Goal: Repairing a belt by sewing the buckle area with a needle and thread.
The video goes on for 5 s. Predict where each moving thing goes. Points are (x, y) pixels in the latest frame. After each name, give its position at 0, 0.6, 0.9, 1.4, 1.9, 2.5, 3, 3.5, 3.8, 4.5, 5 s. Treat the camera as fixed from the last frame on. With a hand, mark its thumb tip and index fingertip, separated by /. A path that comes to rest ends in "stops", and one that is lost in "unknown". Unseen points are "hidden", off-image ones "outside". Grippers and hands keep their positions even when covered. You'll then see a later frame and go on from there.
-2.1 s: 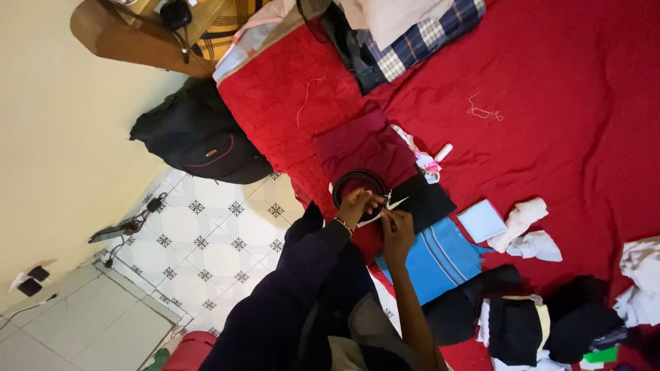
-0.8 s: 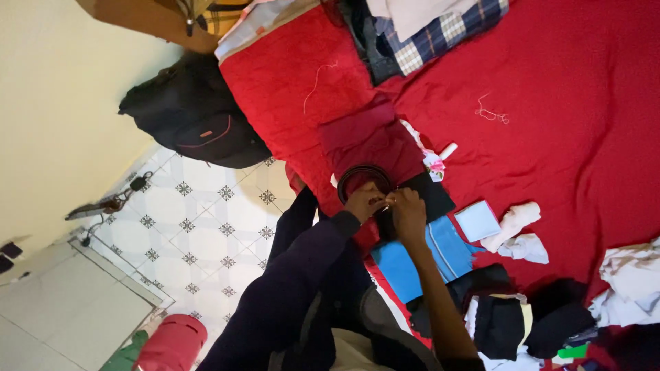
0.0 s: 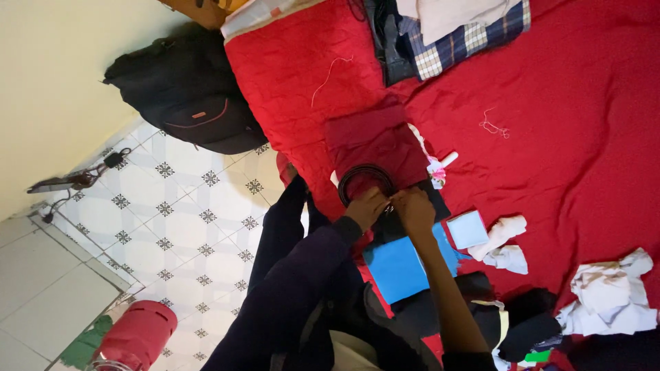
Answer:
right hand: (394, 196)/(400, 198) (406, 206)/(410, 203) (389, 213)/(393, 208) (390, 209)/(393, 204) (393, 213)/(394, 205) (394, 206)/(397, 202) (399, 209)/(403, 208) (401, 208)/(404, 207) (395, 211)/(398, 211) (403, 211)/(405, 211) (398, 214)/(401, 212)

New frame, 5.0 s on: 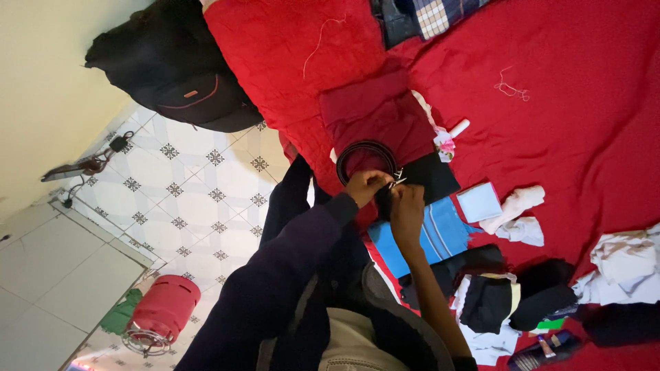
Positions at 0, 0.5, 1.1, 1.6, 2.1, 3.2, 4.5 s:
right hand: (393, 190)/(397, 188) (397, 185)/(398, 182) (395, 181)/(398, 178) (394, 183)/(399, 179) (395, 185)/(399, 179) (398, 176)/(398, 173) (399, 172)/(400, 170)

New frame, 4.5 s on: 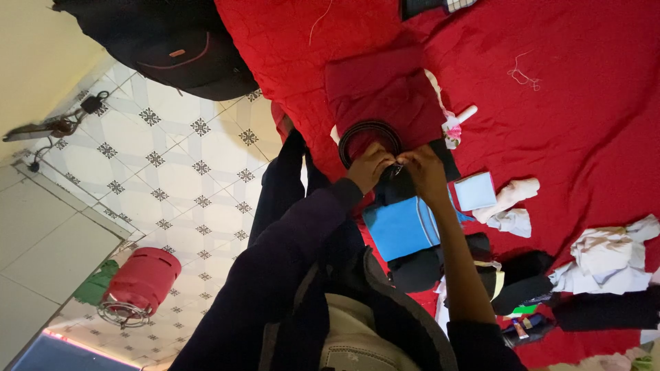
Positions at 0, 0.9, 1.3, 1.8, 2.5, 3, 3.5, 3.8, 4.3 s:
right hand: (401, 159)/(402, 156) (398, 162)/(400, 161) (407, 164)/(407, 163) (407, 168)/(407, 166) (406, 167)/(407, 166) (394, 174)/(396, 171) (398, 162)/(399, 159) (398, 158)/(398, 157) (398, 152)/(400, 152)

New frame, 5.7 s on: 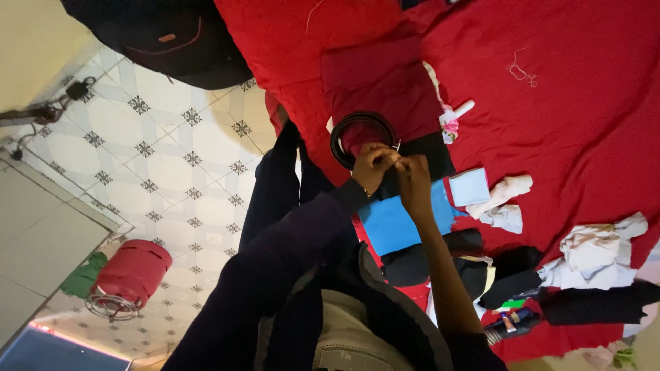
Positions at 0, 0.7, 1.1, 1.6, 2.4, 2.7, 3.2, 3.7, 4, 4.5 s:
coiled black belt with metal buckle: (362, 140) (389, 114) (389, 106) (393, 111) (389, 118) (392, 108) (386, 113) (385, 112) stops
left hand: (393, 156)/(395, 153) (402, 139)/(399, 137) (396, 133)/(395, 131) (399, 138)/(397, 135) (382, 144)/(390, 134) (398, 135)/(398, 131) (404, 136)/(393, 138) (386, 142)/(386, 140) (387, 143)/(381, 139) (392, 144)/(391, 149)
right hand: (398, 164)/(398, 162) (407, 158)/(404, 159) (410, 160)/(410, 160) (409, 155)/(409, 154) (400, 161)/(398, 162) (405, 155)/(407, 156) stops

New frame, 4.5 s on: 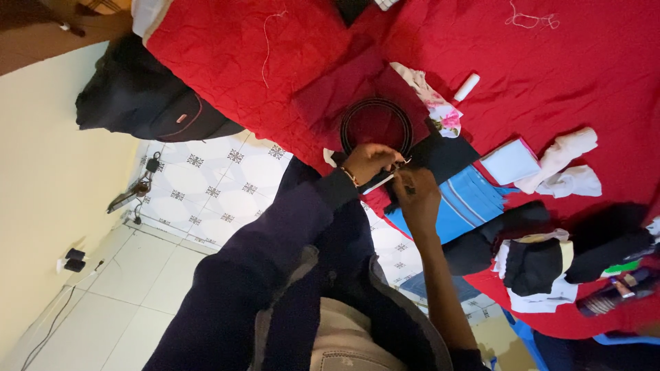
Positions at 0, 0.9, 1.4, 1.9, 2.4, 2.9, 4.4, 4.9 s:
left hand: (396, 158)/(401, 161) (390, 168)/(391, 166) (389, 167)/(390, 164) (387, 169)/(390, 164) (388, 168)/(391, 161) (387, 169)/(390, 163) (384, 169)/(386, 169) (377, 158)/(378, 155)
right hand: (396, 176)/(402, 174) (398, 163)/(399, 160) (397, 164)/(399, 162) (397, 166)/(400, 163) (396, 166)/(398, 165) (401, 164)/(403, 161) (388, 172)/(392, 168) (393, 173)/(397, 173)

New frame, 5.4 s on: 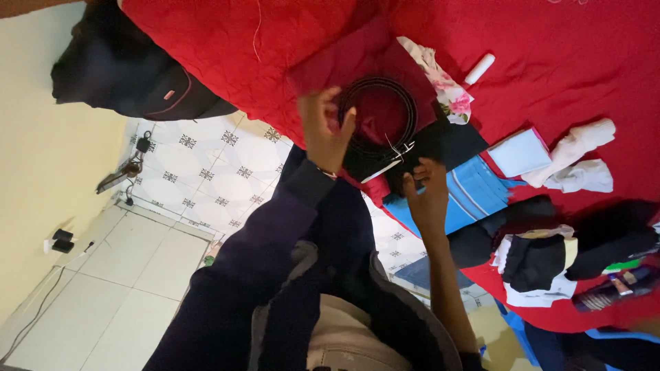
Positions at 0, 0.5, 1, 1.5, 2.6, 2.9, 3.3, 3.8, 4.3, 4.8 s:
coiled black belt with metal buckle: (377, 115) (378, 122) (380, 159) (393, 140) (395, 167) (395, 165) (392, 161) (270, 31) outside outside
tangled white thread: (554, 5) (554, 5) (554, 5) (554, 5) (554, 5) (554, 5) (554, 5) (554, 5) outside hidden
short white sewing thread: (393, 145) (401, 139) (410, 132) (420, 125) (400, 146) (400, 145) (396, 146) (324, 49) outside outside
left hand: (356, 112)/(342, 93) (353, 123)/(335, 94) (361, 140)/(349, 123) (336, 125)/(351, 138) (359, 140)/(364, 129) (359, 137)/(365, 127) (351, 137)/(361, 132) (213, 48)/(241, 46) (273, 55)/(242, 49) (293, 111)/(273, 99)
right hand: (404, 173)/(419, 160) (391, 144)/(407, 135) (399, 158)/(428, 140) (406, 161)/(422, 138) (425, 164)/(420, 155) (438, 165)/(420, 151) (424, 160)/(418, 146) (509, 61)/(501, 70) (548, 14)/(552, 13) (535, 97)/(531, 105)

